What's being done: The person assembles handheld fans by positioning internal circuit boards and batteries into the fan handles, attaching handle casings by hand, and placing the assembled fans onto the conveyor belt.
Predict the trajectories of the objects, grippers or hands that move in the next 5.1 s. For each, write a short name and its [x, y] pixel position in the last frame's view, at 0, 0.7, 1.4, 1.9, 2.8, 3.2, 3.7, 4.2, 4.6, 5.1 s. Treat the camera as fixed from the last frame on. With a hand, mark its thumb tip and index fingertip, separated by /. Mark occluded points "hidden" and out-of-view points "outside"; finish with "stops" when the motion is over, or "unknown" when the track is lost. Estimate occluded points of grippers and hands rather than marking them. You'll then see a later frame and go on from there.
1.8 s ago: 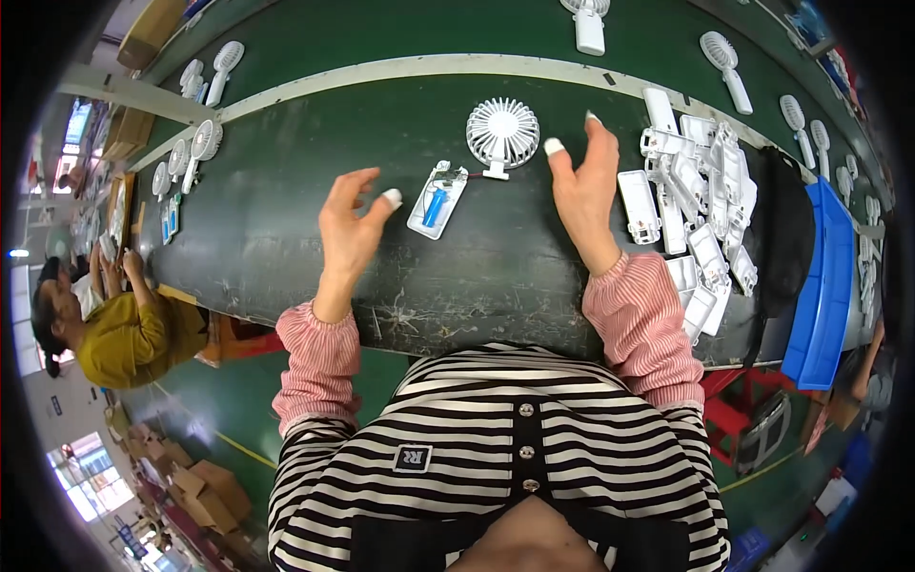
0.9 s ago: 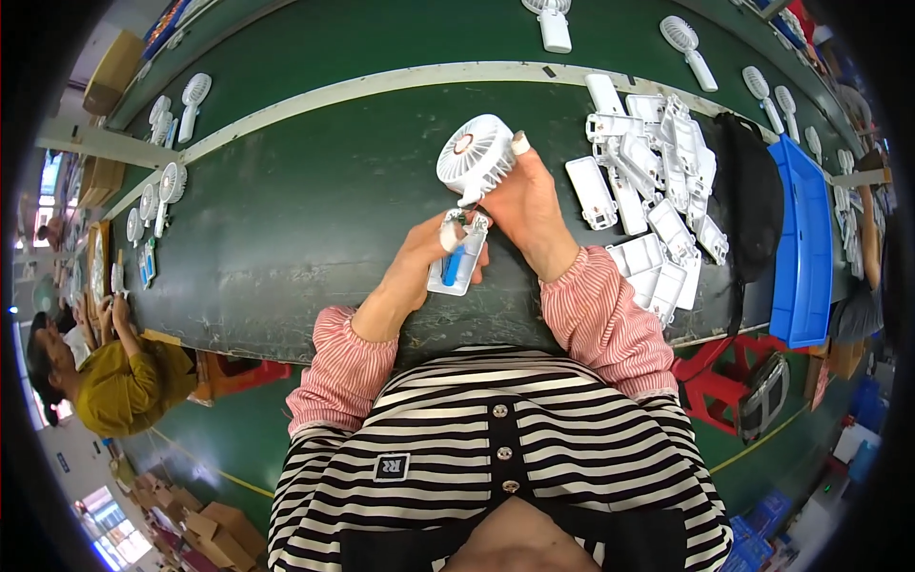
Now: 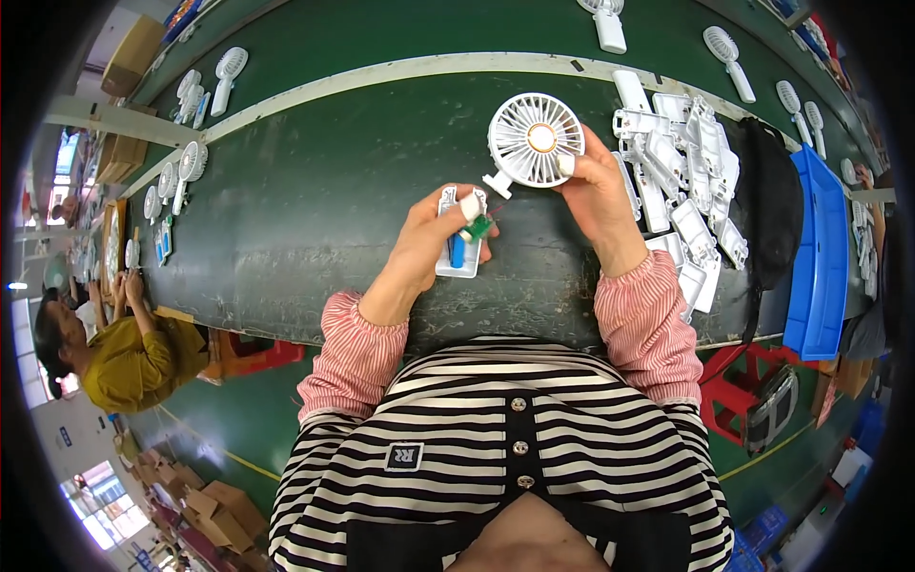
round white fan head: [536, 140] [499, 161] [484, 148] [516, 187] [515, 192] [508, 190] [461, 157] [453, 153] stops
white fan handle with blue battery: [460, 233] [468, 249] [473, 243] [457, 275] [448, 279] [447, 281] [473, 245] [472, 233] [479, 226] [480, 224]
left hand: [474, 204]/[482, 198] [492, 222]/[497, 210] [468, 194]/[483, 193] [452, 213]/[465, 214] [436, 254]/[443, 228] [438, 207]/[455, 206] [440, 209]/[463, 194] [438, 195]/[463, 193] [456, 190]/[472, 193] [461, 196]/[474, 198]
right hand: [565, 163]/[551, 120] [531, 175]/[511, 123] [493, 232]/[486, 209] [460, 262]/[460, 235] [454, 279]/[462, 252] [460, 277]/[469, 257] [471, 238]/[481, 231] [475, 227]/[484, 226] [476, 221]/[484, 220] [479, 217]/[484, 221]

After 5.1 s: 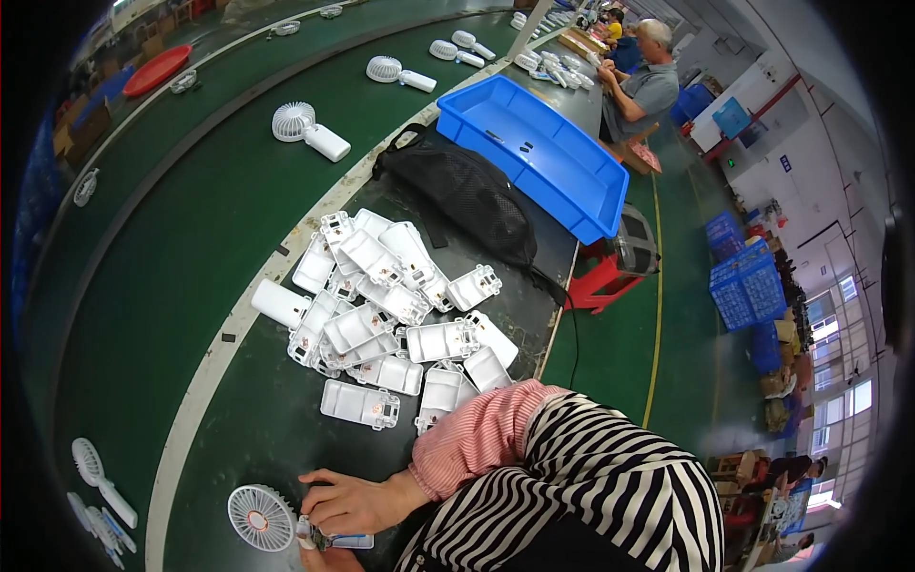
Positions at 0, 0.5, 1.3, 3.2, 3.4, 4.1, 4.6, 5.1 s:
round white fan head: [263, 516] [260, 513] [285, 520] [302, 519] [302, 518] [306, 510] [307, 511] [282, 521]
white fan handle with blue battery: [339, 536] [337, 535] [364, 528] [384, 539] [386, 540] [386, 534] [389, 534] [358, 524]
left hand: [307, 534]/[311, 517] [303, 536]/[306, 516] [313, 531]/[325, 510] [333, 534]/[349, 518] [347, 535]/[353, 521] [355, 525]/[360, 516] [350, 525]/[357, 511] [339, 523]/[333, 512]
right hand: [332, 532]/[336, 527] [328, 530]/[332, 525] [347, 515]/[335, 523] [369, 520]/[354, 528] [371, 521]/[354, 527] [370, 518]/[361, 522] [372, 516]/[366, 521] [372, 536]/[327, 497]

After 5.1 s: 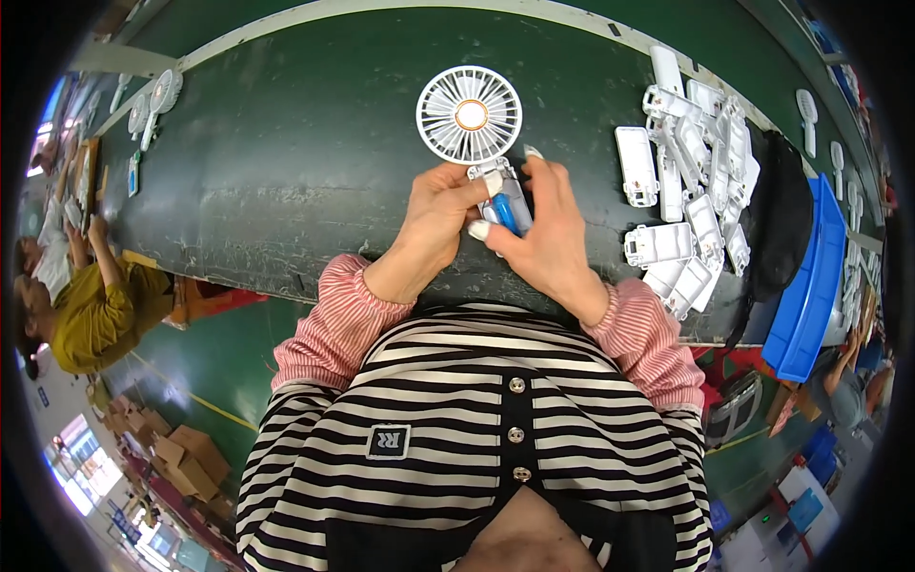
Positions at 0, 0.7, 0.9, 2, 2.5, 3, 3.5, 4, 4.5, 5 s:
round white fan head: [469, 114] [461, 122] [453, 111] [470, 121] [443, 130] [450, 137] [439, 134] [434, 134] [445, 135] [444, 132]
white fan handle with blue battery: [502, 202] [496, 218] [487, 210] [490, 220] [478, 226] [491, 231] [480, 228] [480, 223] [488, 225] [494, 225]
white handle cover: [636, 166] [636, 166] [636, 166] [628, 146] [557, 172] [557, 186] [507, 226] [492, 222] [496, 226] [501, 226]
left hand: [495, 179]/[502, 171] [489, 188]/[495, 176] [481, 180]/[488, 170] [475, 186]/[487, 182] [471, 190]/[484, 187] [489, 197]/[500, 196] [465, 165]/[499, 182] [460, 164]/[498, 177] [492, 183]/[505, 189] [490, 184]/[504, 187]
right hand: [490, 222]/[533, 157] [504, 223]/[527, 161] [521, 227]/[529, 169] [620, 152]/[642, 128] [588, 180]/[596, 156] [563, 218]/[578, 177] [520, 258]/[535, 204] [503, 249]/[516, 198] [500, 252]/[517, 199] [500, 265]/[531, 211]

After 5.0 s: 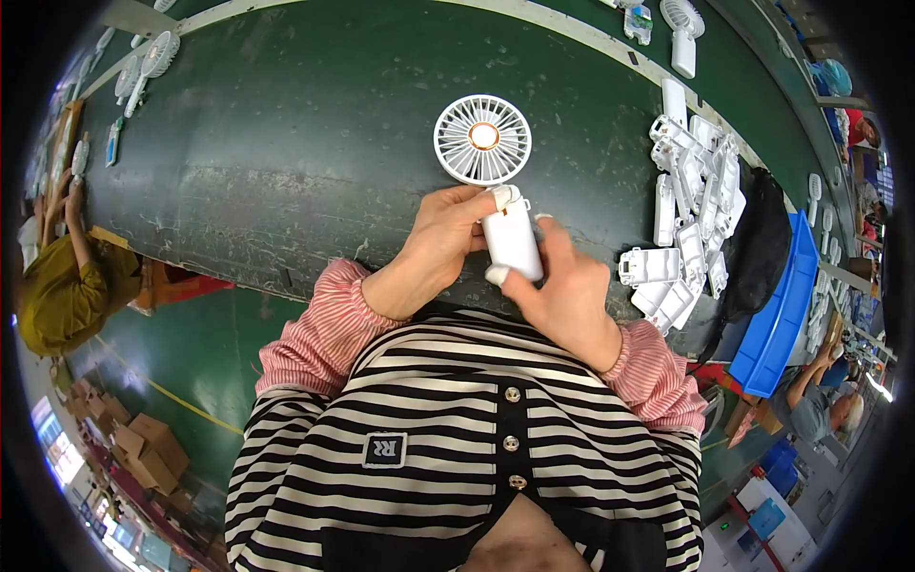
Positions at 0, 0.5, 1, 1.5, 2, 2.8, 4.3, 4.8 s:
round white fan head: [482, 139] [500, 138] [501, 137] [502, 135] outside outside stops
white fan handle with blue battery: [509, 237] [519, 244] [521, 242] [521, 239] [466, 71] outside stops
white handle cover: [512, 237] [520, 245] [523, 242] [523, 240] [466, 71] outside stops
round white fan head: hidden hidden hidden hidden outside outside outside [510, 114]
white fan handle with blue battery: outside outside outside outside outside [642, 11] [431, 170] [431, 174]
left hand: [502, 194]/[512, 197] [510, 201]/[519, 202] [509, 200]/[518, 200] [512, 219]/[522, 192] [451, 59]/[452, 48] [628, 26]/[632, 4] [369, 92]/[407, 68] [432, 146]/[379, 106]
right hand: [502, 275]/[537, 224] [505, 254]/[497, 238] [500, 249]/[494, 235] [502, 243]/[499, 224] [510, 122]/[518, 113] [489, 120]/[496, 114] [561, 225]/[572, 217] [531, 170]/[593, 125]

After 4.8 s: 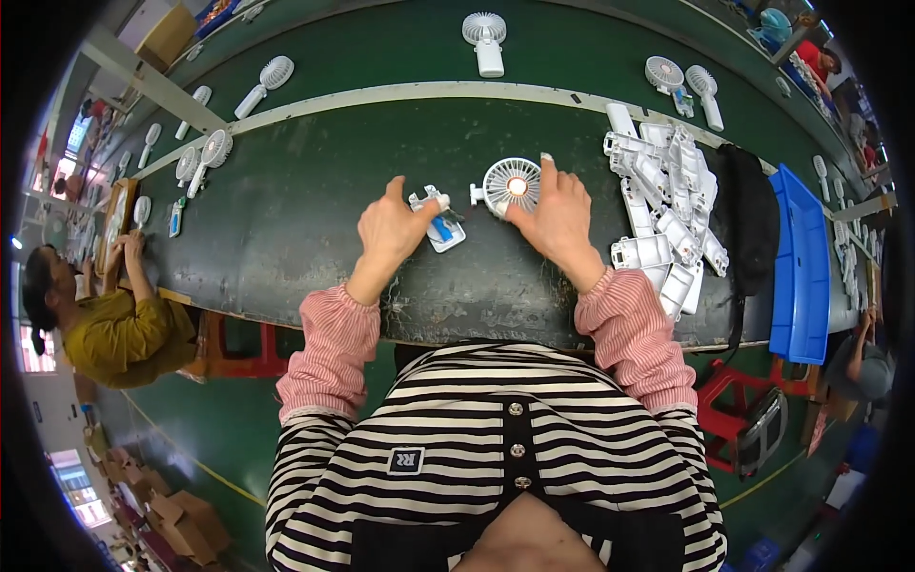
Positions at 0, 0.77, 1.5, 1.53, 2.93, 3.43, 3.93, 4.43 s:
round white fan head: [513, 187] [541, 209] [521, 211] [522, 211] [531, 215] [528, 209] [490, 190] [495, 201]
white fan handle with blue battery: [439, 222] [483, 246] [503, 260] [503, 259] [495, 264] [498, 256] [511, 239] [513, 248]
left hand: [438, 204]/[397, 183] [489, 231]/[500, 223] [521, 233]/[523, 234] [522, 232]/[523, 234] [506, 231]/[519, 243] [495, 216]/[514, 224] stops
right hand: [514, 207]/[550, 159] [559, 183]/[557, 151] [541, 177]/[530, 155] [540, 177]/[531, 154] [519, 234]/[511, 215] [521, 242]/[521, 230] [524, 238]/[522, 230] [531, 228]/[525, 215]

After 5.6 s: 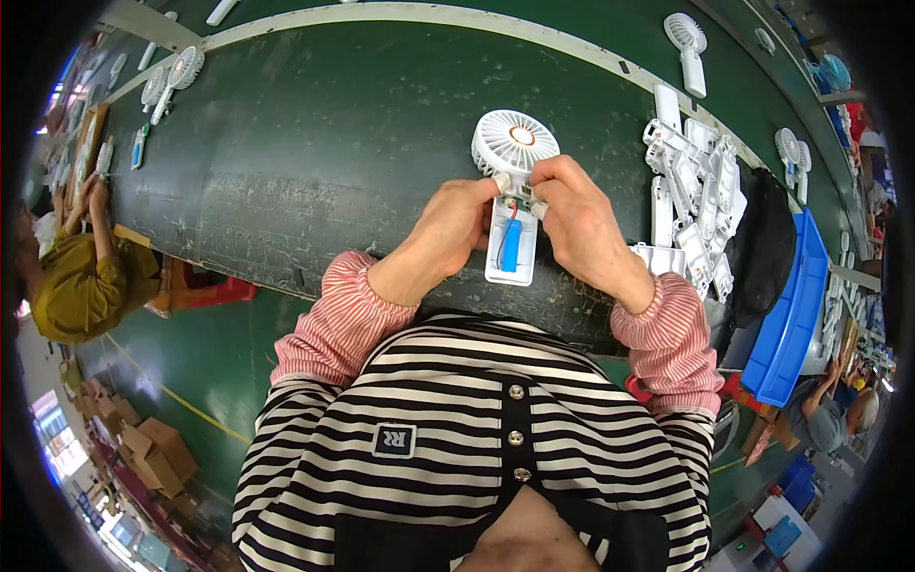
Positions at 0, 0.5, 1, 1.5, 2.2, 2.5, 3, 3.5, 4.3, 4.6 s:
left hand: [500, 175]/[516, 192] [499, 177]/[516, 193] [497, 186]/[515, 200] [510, 213]/[517, 212] [507, 210]/[516, 215] [510, 214]/[517, 221] [503, 209]/[515, 212] [496, 187]/[510, 204] stops
right hand: [552, 210]/[541, 197] [550, 213]/[539, 198] [538, 230]/[532, 212] [530, 232]/[529, 218] [533, 227]/[532, 221] [533, 229]/[534, 223] [536, 226]/[537, 221] [539, 215]/[530, 201] [548, 205]/[534, 193] [544, 208]/[533, 197]

